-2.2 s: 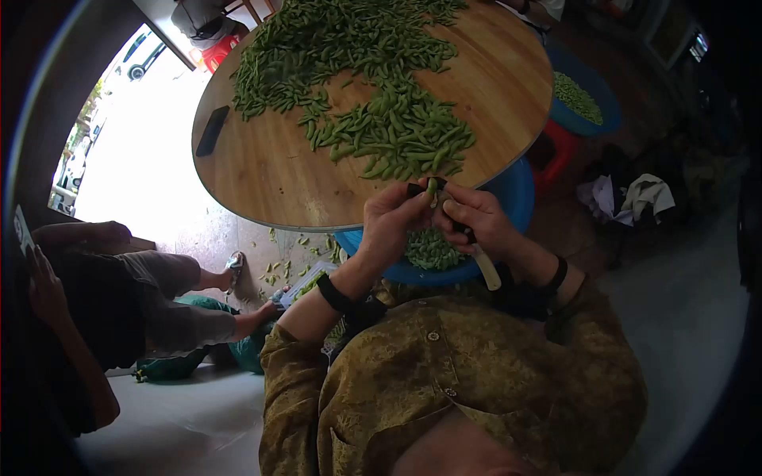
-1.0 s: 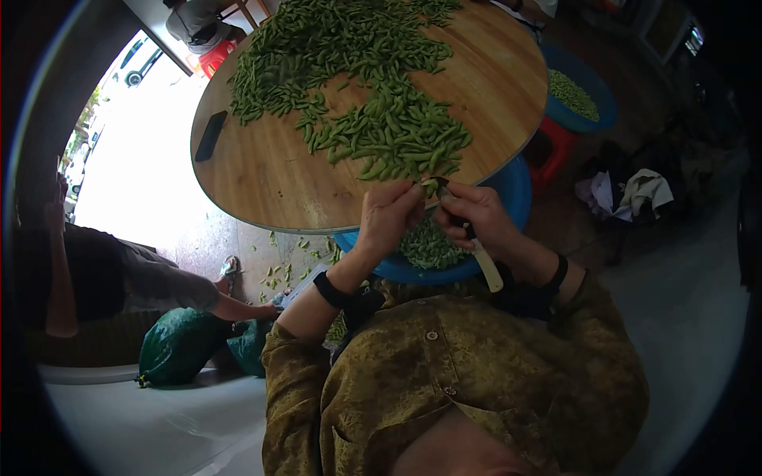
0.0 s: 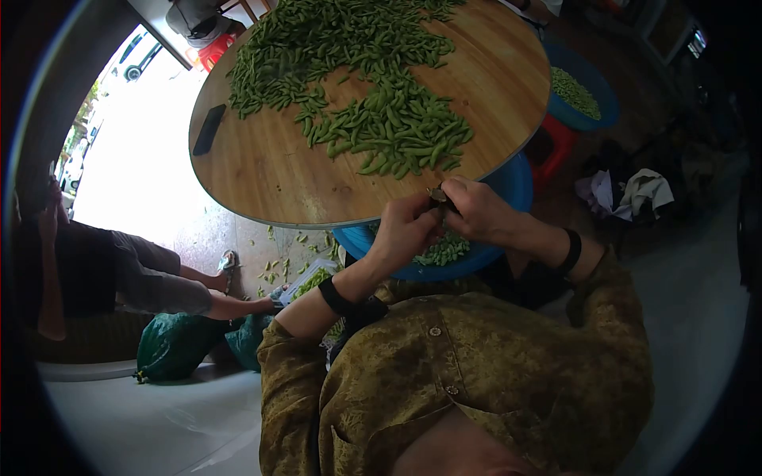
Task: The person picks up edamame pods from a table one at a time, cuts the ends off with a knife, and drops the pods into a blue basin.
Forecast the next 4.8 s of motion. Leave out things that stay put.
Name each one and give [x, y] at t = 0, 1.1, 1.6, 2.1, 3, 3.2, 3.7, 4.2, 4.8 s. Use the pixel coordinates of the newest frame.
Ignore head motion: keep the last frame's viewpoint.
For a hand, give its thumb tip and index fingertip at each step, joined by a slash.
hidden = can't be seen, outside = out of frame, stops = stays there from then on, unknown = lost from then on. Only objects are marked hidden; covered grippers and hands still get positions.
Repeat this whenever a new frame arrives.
small knife with cream handle: [452, 207] hidden hidden [476, 236] [476, 239] [476, 235] [474, 227] [446, 191] [444, 193]
blue plastic basin: [436, 236] [421, 230] [427, 231] stops
green edamame pod: hidden hidden [387, 178] [424, 177] [425, 177] [424, 174] [424, 187] [423, 198] [429, 208]
left hand: [439, 209]/[442, 219] [365, 174]/[364, 161] [390, 180]/[386, 185] [416, 188]/[420, 181] [424, 189]/[410, 187] [419, 186]/[412, 192] [415, 195]/[413, 203] [416, 202]/[418, 201] [424, 214]/[430, 203]
right hand: [446, 214]/[452, 198] [411, 301]/[405, 280] [420, 250]/[420, 240] [444, 194]/[427, 193] [446, 189]/[426, 182] [446, 189]/[429, 185] [428, 184]/[429, 175] [436, 203]/[431, 190] [437, 206]/[440, 193]

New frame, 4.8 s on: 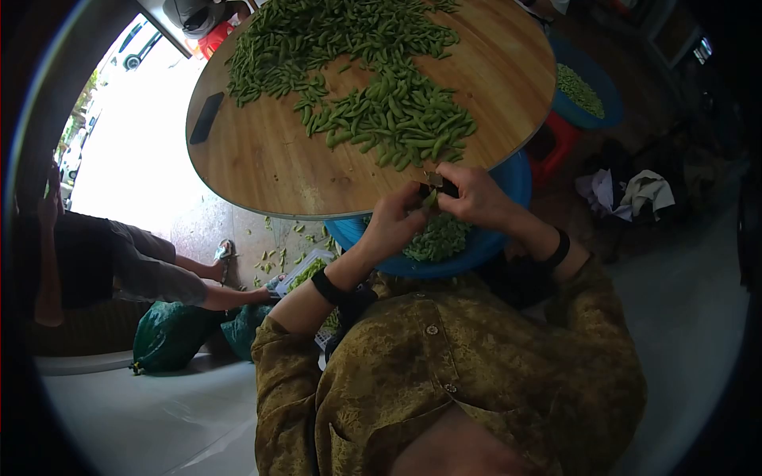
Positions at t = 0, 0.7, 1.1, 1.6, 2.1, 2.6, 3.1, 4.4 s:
small knife with cream handle: [446, 187] [509, 223] [501, 224] [445, 236] [478, 227] [447, 215] [446, 212] [456, 223]
left hand: [425, 207]/[431, 197] [374, 234]/[373, 228] [375, 239]/[375, 232] [288, 263]/[285, 259] [386, 163]/[381, 156] [393, 168]/[381, 173] [386, 166]/[396, 167] [400, 167]/[404, 171]
right hand: [439, 200]/[442, 186] [451, 265]/[449, 247] [447, 247]/[445, 239] [446, 252]/[450, 235] [447, 199]/[441, 202] [415, 174]/[408, 181] [414, 174]/[390, 160] [421, 184]/[406, 164]

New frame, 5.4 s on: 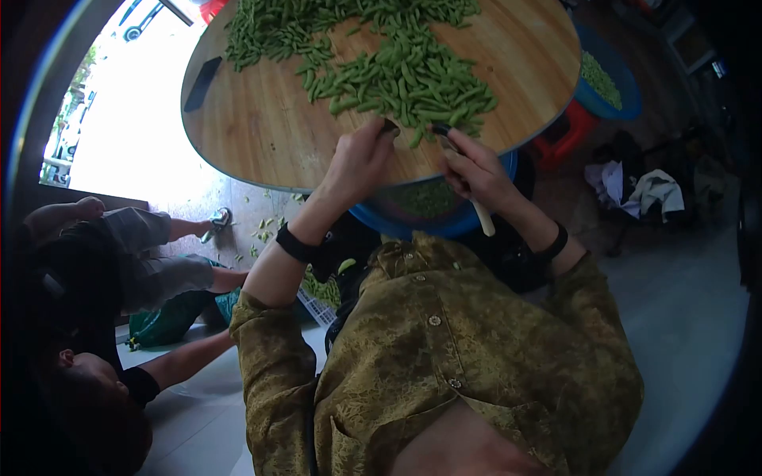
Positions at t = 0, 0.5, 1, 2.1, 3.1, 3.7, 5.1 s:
small knife with cream handle: [475, 200] [463, 209] [458, 213] [451, 174] [449, 211] [461, 251] [495, 215]
green edamame pod: hidden [417, 150] [414, 149] [429, 176] hidden hidden hidden
left hand: [391, 134]/[384, 137] [408, 151]/[406, 166] [403, 150]/[403, 155] [418, 174]/[416, 188] [358, 232]/[353, 228] [351, 228]/[349, 224] [379, 118]/[369, 114]
right hand: [446, 154]/[440, 156] [435, 166]/[409, 145] [429, 167]/[409, 138] [437, 184]/[437, 168] [447, 219]/[443, 203] [457, 268]/[450, 249] [469, 209]/[462, 207]

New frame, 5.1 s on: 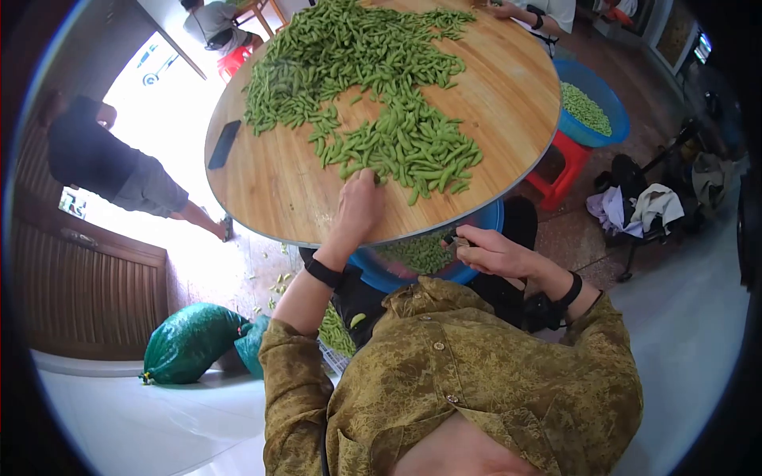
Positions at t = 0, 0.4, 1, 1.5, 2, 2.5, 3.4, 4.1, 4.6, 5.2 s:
small knife with cream handle: [482, 256] [478, 257] [457, 262] [453, 265] [455, 267] [433, 247] [445, 261] [453, 264] [449, 262] [458, 249]
green edamame pod: hidden hidden hidden hidden hidden hidden [397, 206] [405, 209] [408, 201] [418, 214]
left hand: [380, 181]/[372, 178] [378, 187]/[369, 186] [407, 221]/[409, 216] [404, 224]/[406, 217] [407, 225]/[409, 229] [307, 268]/[303, 266] [385, 211]/[389, 221] [388, 210]/[398, 212] [404, 215]/[394, 216] [409, 219]/[412, 235]
right hand: [458, 253]/[453, 253] [451, 225]/[449, 235] [430, 225]/[406, 209] [424, 230]/[403, 209] [414, 241]/[406, 227] [427, 253]/[429, 241] [413, 219]/[393, 214] [424, 216]/[404, 210] [420, 210]/[407, 206] [428, 207]/[423, 206]

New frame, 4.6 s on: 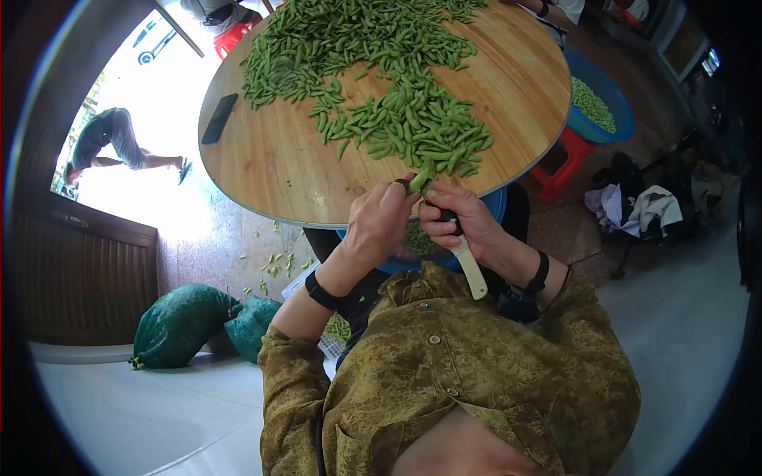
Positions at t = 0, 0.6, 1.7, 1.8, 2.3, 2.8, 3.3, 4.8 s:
small knife with cream handle: [461, 248] [469, 235] [476, 241] [475, 245] [481, 248] [467, 255] [467, 240] [462, 251]
green edamame pod: [419, 181] [428, 196] [435, 214] [435, 217] [429, 224] [427, 235] hidden hidden
green edamame pod: [342, 149] [342, 149] [342, 149] [342, 149] [342, 149] [342, 149] [342, 146] [417, 198]
left hand: [414, 195]/[404, 196] [418, 201]/[421, 218] [433, 218]/[429, 216] [433, 220]/[431, 217] [433, 235]/[440, 219] [421, 239]/[414, 230] [343, 168]/[340, 162] [410, 207]/[413, 211]
right hand: [432, 191]/[418, 186] [440, 188]/[434, 188] [445, 203]/[452, 207] [443, 210]/[450, 212] [438, 217]/[445, 212] [431, 225]/[433, 224] [440, 205]/[432, 202] [437, 215]/[413, 204]

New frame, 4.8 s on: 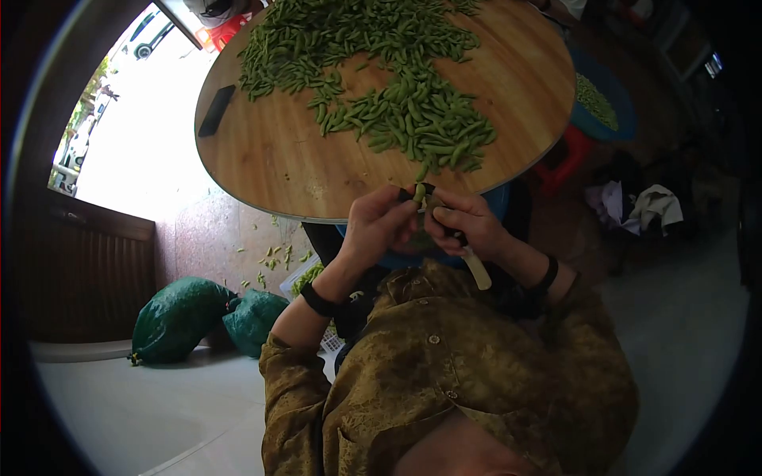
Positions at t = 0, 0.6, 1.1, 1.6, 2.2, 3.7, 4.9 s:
small knife with cream handle: [466, 250] [470, 247] [465, 253] [444, 218] [434, 232] [475, 245] [473, 247]
left hand: [412, 203]/[415, 207] [414, 198]/[419, 199] [411, 196]/[409, 212] [423, 228]/[419, 230] [314, 266]/[312, 262] [423, 190]/[422, 190] [423, 190]/[422, 200]
right hand: [441, 212]/[415, 200] [443, 197]/[422, 192] [432, 215]/[423, 209] [434, 222]/[438, 204] [444, 245]/[441, 229] [455, 194]/[426, 176] [452, 193]/[439, 198]

